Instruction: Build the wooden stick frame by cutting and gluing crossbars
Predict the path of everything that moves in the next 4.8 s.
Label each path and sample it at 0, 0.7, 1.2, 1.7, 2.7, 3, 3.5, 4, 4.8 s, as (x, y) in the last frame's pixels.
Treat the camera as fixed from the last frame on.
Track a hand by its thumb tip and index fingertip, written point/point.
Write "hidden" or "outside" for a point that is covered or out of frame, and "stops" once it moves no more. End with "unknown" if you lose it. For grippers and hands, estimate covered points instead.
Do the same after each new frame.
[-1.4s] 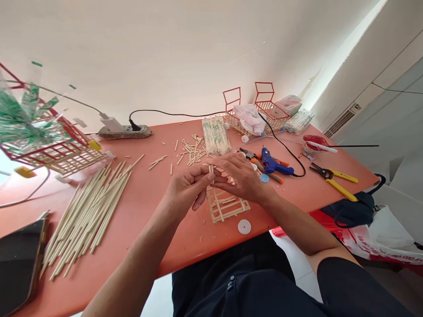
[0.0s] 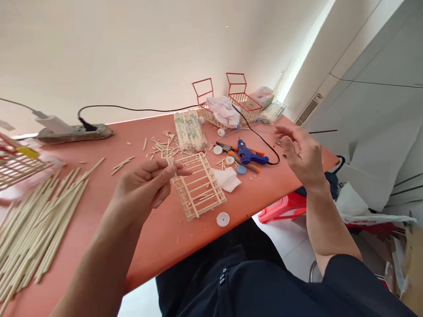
yellow-handled wire cutters: hidden (299, 161) (301, 160) (301, 154) (223, 169) (218, 172) (215, 172) (214, 173) (209, 163)
short wooden stick: (169, 164) (173, 165) (181, 167) (181, 166) (193, 172) (193, 172) (194, 173) (195, 174) (181, 164)
short wooden stick: (172, 164) (175, 165) (183, 166) (183, 166) (196, 172) (195, 172) (196, 173) (197, 174) (183, 164)
left hand: (181, 163)/(178, 170) (184, 167)/(184, 173) (192, 169)/(190, 176) (189, 167)/(188, 176) (197, 177)/(205, 178) (199, 178)/(204, 182) (201, 180)/(207, 182) (197, 179)/(204, 187) (190, 169)/(191, 176)
right hand: (283, 137)/(275, 129) (305, 165)/(302, 162) (305, 166)/(302, 161) (302, 160)/(296, 153) (209, 178)/(212, 175) (203, 181)/(209, 180) (204, 181)/(201, 175) (203, 180)/(202, 173) (198, 171)/(192, 164)

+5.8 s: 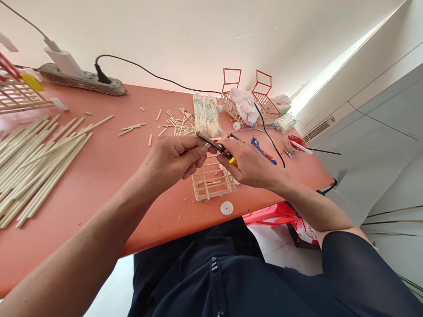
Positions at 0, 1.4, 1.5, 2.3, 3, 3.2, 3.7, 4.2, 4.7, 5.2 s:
yellow-handled wire cutters: (224, 152) (224, 149) (226, 148) (241, 143) (300, 169) (300, 168) (305, 172) stops
short wooden stick: (206, 145) (207, 142) (208, 141) (194, 131) (163, 150) (158, 153) hidden hidden hidden hidden
short wooden stick: (208, 146) (209, 144) (209, 142) (195, 132) (163, 152) (157, 155) (152, 157) stops
left hand: (207, 151)/(201, 163) (212, 149)/(210, 156) (212, 146)/(211, 154) (202, 133)/(201, 140) unknown
right hand: (216, 156)/(213, 154) (212, 151)/(212, 155) (211, 151)/(211, 157) (230, 145)/(228, 142) (291, 171)/(297, 162) (295, 168)/(298, 159) (272, 108)/(256, 118) (267, 114)/(254, 130) (264, 114)/(256, 130) (263, 115)/(257, 132)

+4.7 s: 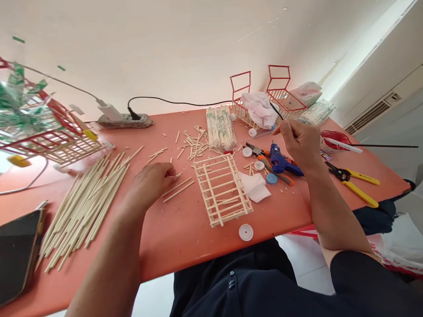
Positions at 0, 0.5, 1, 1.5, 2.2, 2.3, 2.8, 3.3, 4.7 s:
blue hot glue gun: (279, 161) (279, 161) (279, 161) (279, 161) (285, 155) (292, 149) (222, 127) (260, 115) (283, 159)
short wooden stick: hidden hidden hidden hidden hidden hidden (170, 146) (174, 170) (172, 181)
left hand: (176, 176)/(171, 181) (173, 177)/(169, 182) (171, 176)/(167, 182) (170, 177)/(168, 180) (170, 175)/(167, 179) (169, 170)/(168, 175) (172, 148)/(175, 153) (173, 172)/(169, 176) (168, 179)/(166, 182)
right hand: (279, 119)/(274, 137) (278, 120)/(276, 137) (290, 162)/(289, 152) (289, 167)/(284, 157) (293, 160)/(289, 156) (295, 155)/(294, 152) (228, 143)/(228, 141) (256, 128)/(261, 128) (289, 165)/(287, 145)

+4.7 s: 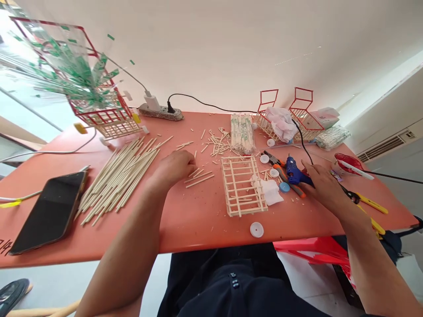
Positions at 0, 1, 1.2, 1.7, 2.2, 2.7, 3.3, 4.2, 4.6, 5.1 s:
blue hot glue gun: (295, 173) (295, 173) (295, 173) (300, 168) (283, 133) (262, 148) stops
short wooden stick: (194, 172) hidden hidden (203, 149) (211, 142) (220, 146) (221, 148) stops
left hand: (191, 169)/(189, 172) (195, 172)/(196, 174) (196, 172)/(196, 175) (200, 154)/(202, 155) (216, 149)/(212, 143) (223, 151)/(219, 148) (225, 153)/(221, 150) stops
right hand: (300, 179)/(300, 161) (306, 186)/(303, 172) (306, 184)/(299, 170) (306, 175)/(301, 165) (280, 144)/(270, 151) (260, 159)/(252, 165) (259, 161)/(261, 171) (260, 160)/(266, 173) stops

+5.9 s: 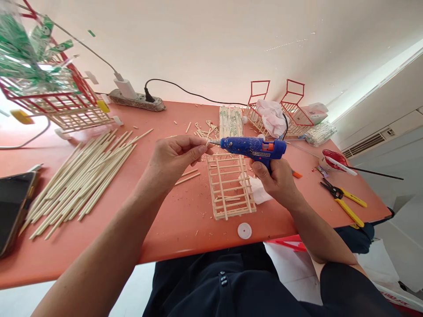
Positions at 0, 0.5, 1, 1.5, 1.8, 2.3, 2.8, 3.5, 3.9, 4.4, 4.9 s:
blue hot glue gun: (254, 149) (256, 147) (294, 146) (291, 174) stops
short wooden stick: (208, 145) (212, 147) (195, 137) (208, 148) (218, 154) (217, 152) (231, 151) (229, 148) stops
medium-length wooden stick: (185, 174) (185, 174) (185, 174) (185, 174) (185, 175) (185, 175) (185, 176) (205, 154) (209, 156) stops
left hand: (209, 147)/(211, 148) (215, 150)/(213, 153) (206, 142)/(193, 138) (213, 152)/(202, 148) (220, 159)/(212, 155) (222, 157)/(214, 151) (183, 172)/(185, 173) (208, 154)/(208, 150) (215, 155)/(213, 151) (215, 158)/(213, 151) (218, 158)/(214, 152)
right hand: (249, 160)/(258, 173) (250, 159)/(255, 169) (292, 158)/(294, 140) (291, 177)/(292, 164) (244, 161)/(238, 156) (212, 161)/(219, 162) (231, 149)/(234, 152) (232, 150)/(235, 153) stops

